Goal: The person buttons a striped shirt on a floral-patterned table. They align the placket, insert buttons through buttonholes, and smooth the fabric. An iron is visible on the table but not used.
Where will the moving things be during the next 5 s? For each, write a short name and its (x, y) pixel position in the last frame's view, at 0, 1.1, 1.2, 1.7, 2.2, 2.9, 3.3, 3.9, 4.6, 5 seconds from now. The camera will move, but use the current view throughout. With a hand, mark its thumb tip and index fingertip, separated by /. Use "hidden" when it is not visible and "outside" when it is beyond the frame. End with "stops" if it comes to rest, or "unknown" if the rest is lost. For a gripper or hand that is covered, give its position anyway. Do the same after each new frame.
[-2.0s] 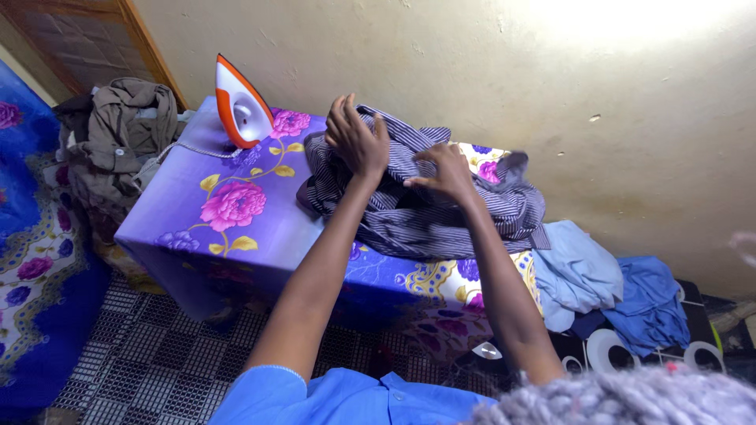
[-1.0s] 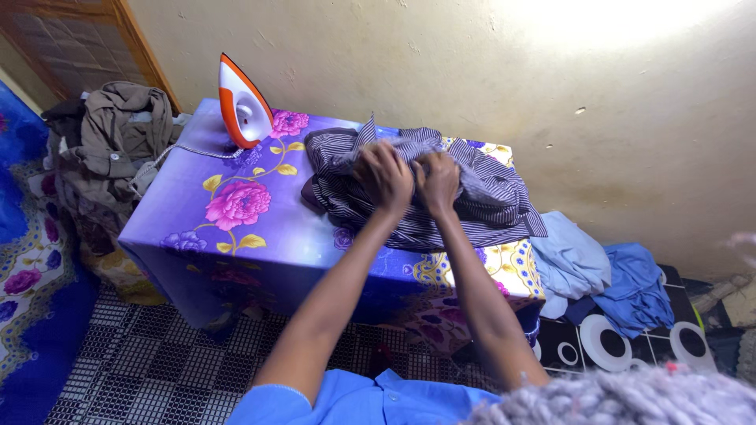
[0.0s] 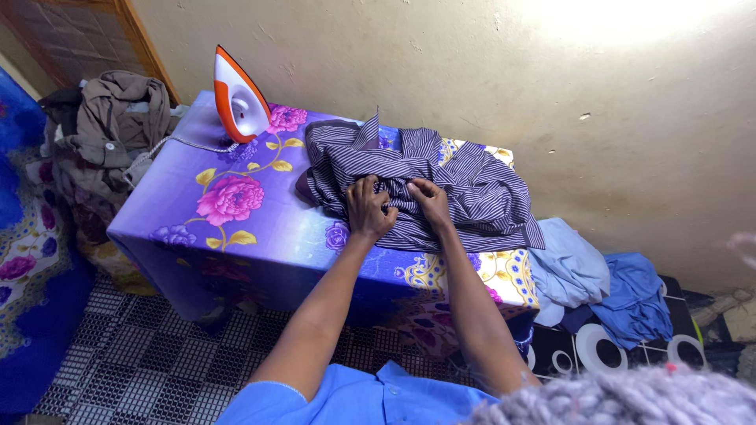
left hand: (392, 208)/(385, 200) (400, 187)/(383, 186) (424, 174)/(403, 170) (417, 172)/(409, 163) (386, 127)/(398, 135) (392, 167)/(388, 165) (350, 146)/(332, 129) (401, 118)/(413, 114) (408, 115)/(417, 119) (358, 149)/(358, 138)
right hand: (409, 190)/(410, 182) (450, 128)/(455, 130) (445, 128)/(451, 131) (437, 121)/(444, 123) (455, 125)/(466, 128) (472, 95)/(466, 105) (504, 83)/(498, 95) (462, 114)/(469, 116) (466, 101)/(462, 106) (513, 83)/(513, 89)

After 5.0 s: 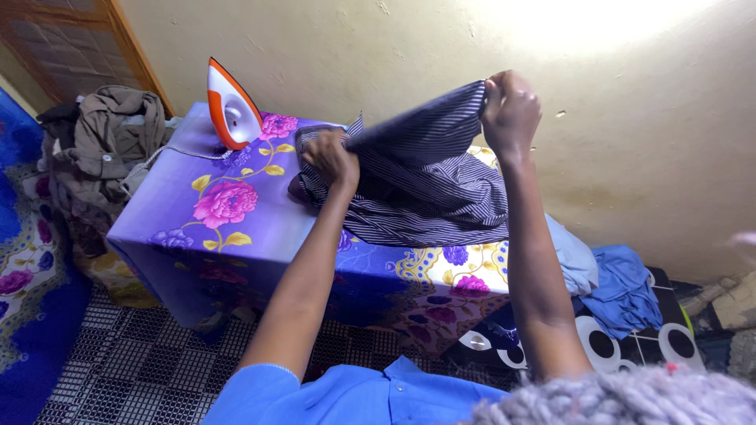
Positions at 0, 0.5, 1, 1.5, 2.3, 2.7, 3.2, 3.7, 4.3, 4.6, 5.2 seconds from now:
left hand: (347, 152)/(347, 141) (415, 130)/(413, 138) (396, 124)/(391, 125) (388, 111)/(403, 115) (387, 178)/(389, 171) (396, 129)/(375, 118) (389, 117)/(401, 126) (408, 134)/(411, 145) (392, 113)/(401, 116) (398, 124)/(379, 129) (381, 106)/(397, 110)
right hand: (491, 81)/(492, 86) (442, 109)/(454, 107) (463, 123)/(462, 131) (433, 118)/(442, 117) (488, 75)/(478, 83) (480, 83)/(474, 97) (447, 148)/(443, 148) (441, 129)/(429, 137) (436, 111)/(438, 118) (467, 98)/(463, 103) (452, 124)/(447, 134)

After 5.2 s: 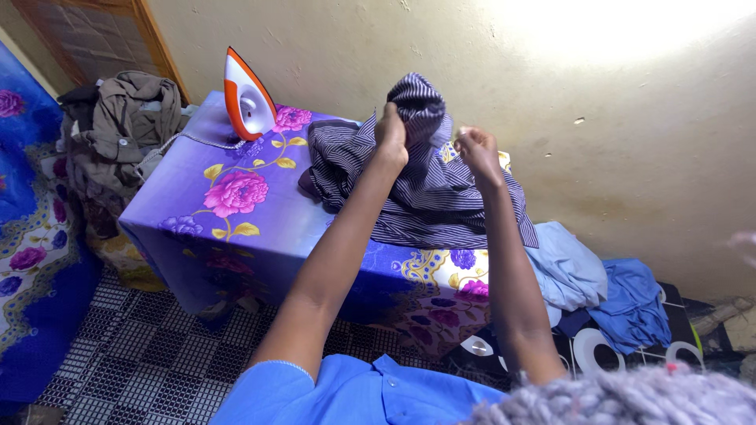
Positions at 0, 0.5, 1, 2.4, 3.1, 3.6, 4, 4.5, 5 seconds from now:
left hand: (393, 102)/(409, 107) (426, 118)/(428, 124) (429, 135)/(431, 139) (329, 142)/(324, 130) (415, 196)/(416, 191) (399, 190)/(404, 191) (424, 203)/(417, 196) (401, 185)/(406, 196) (398, 188)/(405, 189)
right hand: (463, 123)/(458, 134) (464, 123)/(462, 126) (460, 118)/(453, 122) (594, 76)/(587, 83) (437, 200)/(447, 197) (445, 198)/(447, 204) (441, 201)/(452, 200) (435, 203)/(440, 204) (435, 209)/(440, 210)

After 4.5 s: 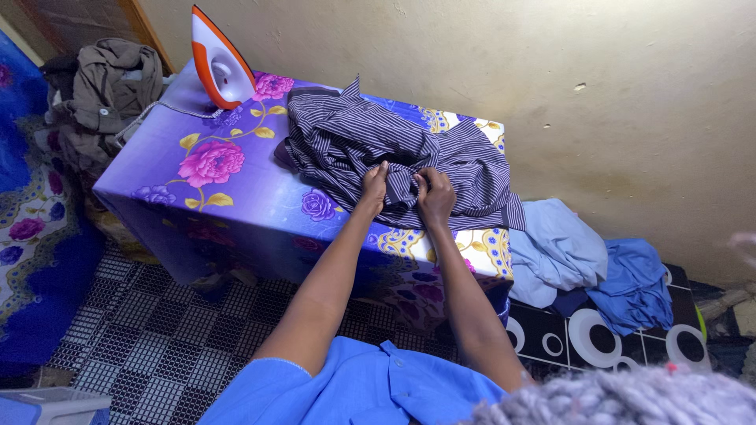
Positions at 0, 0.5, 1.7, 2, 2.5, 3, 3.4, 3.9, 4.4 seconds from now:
left hand: (386, 157)/(392, 169) (384, 160)/(391, 162) (411, 187)/(408, 188) (405, 181)/(409, 186) (403, 182)/(410, 185) (403, 180)/(406, 193) (427, 180)/(427, 187) (452, 186)/(448, 192) (470, 193)/(460, 202)
right hand: (417, 174)/(422, 176) (415, 179)/(421, 181) (431, 183)/(429, 184) (424, 194)/(426, 197) (439, 182)/(438, 183) (421, 229)/(434, 218) (437, 206)/(441, 201) (471, 200)/(470, 205) (509, 188)/(529, 190)

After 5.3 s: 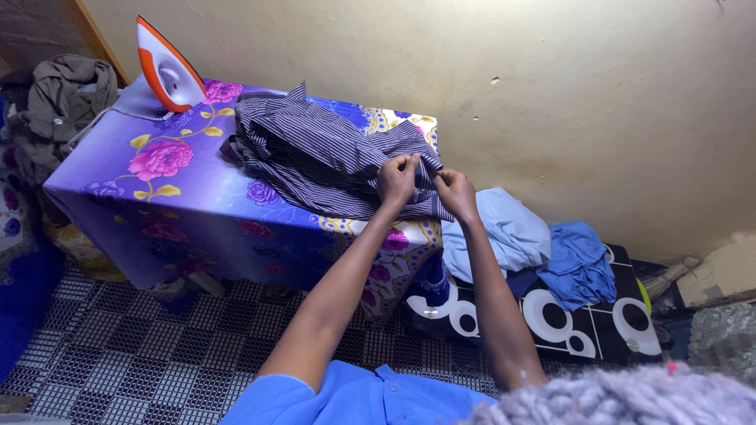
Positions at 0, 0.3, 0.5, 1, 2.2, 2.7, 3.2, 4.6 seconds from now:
dark purple and white striped shirt: (339, 155) (341, 155) (345, 158) (341, 160) (354, 171) (364, 131) (326, 173) (290, 146)
left hand: (416, 153)/(413, 165) (417, 160)/(407, 174) (411, 185)/(396, 188) (392, 163)/(392, 162) (316, 136)/(271, 155) (347, 90)/(366, 88) (240, 124)/(251, 134) (251, 13)/(271, 4)
right hand: (434, 175)/(436, 183) (452, 159)/(451, 161) (485, 142)/(487, 145) (397, 183)/(398, 158) (345, 159)/(360, 148) (355, 82)/(348, 70) (396, 98)/(403, 102) (338, 74)/(332, 60)

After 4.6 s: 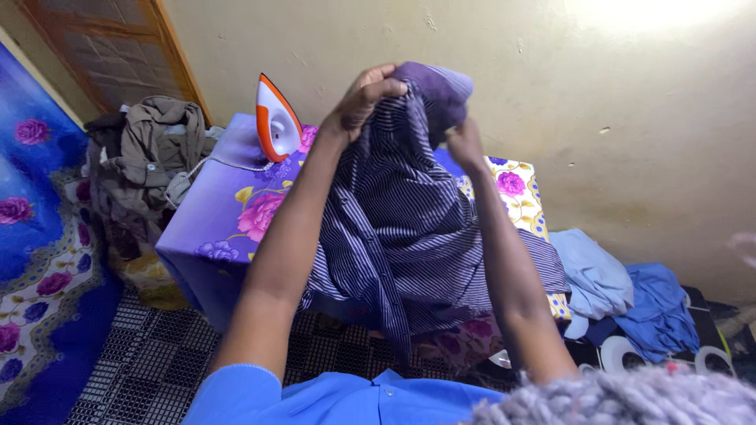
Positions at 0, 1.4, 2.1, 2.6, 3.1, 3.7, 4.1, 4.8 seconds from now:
dark purple and white striped shirt: (402, 213) (414, 230) (409, 238) (404, 239) (412, 219) (415, 215) (408, 224) (399, 227)
left hand: (399, 91)/(416, 79) (363, 113)/(356, 124) (391, 193)/(388, 197) (395, 192)/(382, 192) (406, 61)/(404, 52) (409, 200)/(391, 176) (388, 200)/(373, 184) (354, 195)/(333, 176)
right hand: (444, 132)/(438, 117) (552, 130)/(549, 136) (448, 182)/(450, 171) (432, 195)/(430, 188) (484, 207)/(482, 188) (533, 172)/(536, 165) (510, 185)/(514, 182) (425, 193)/(438, 177)

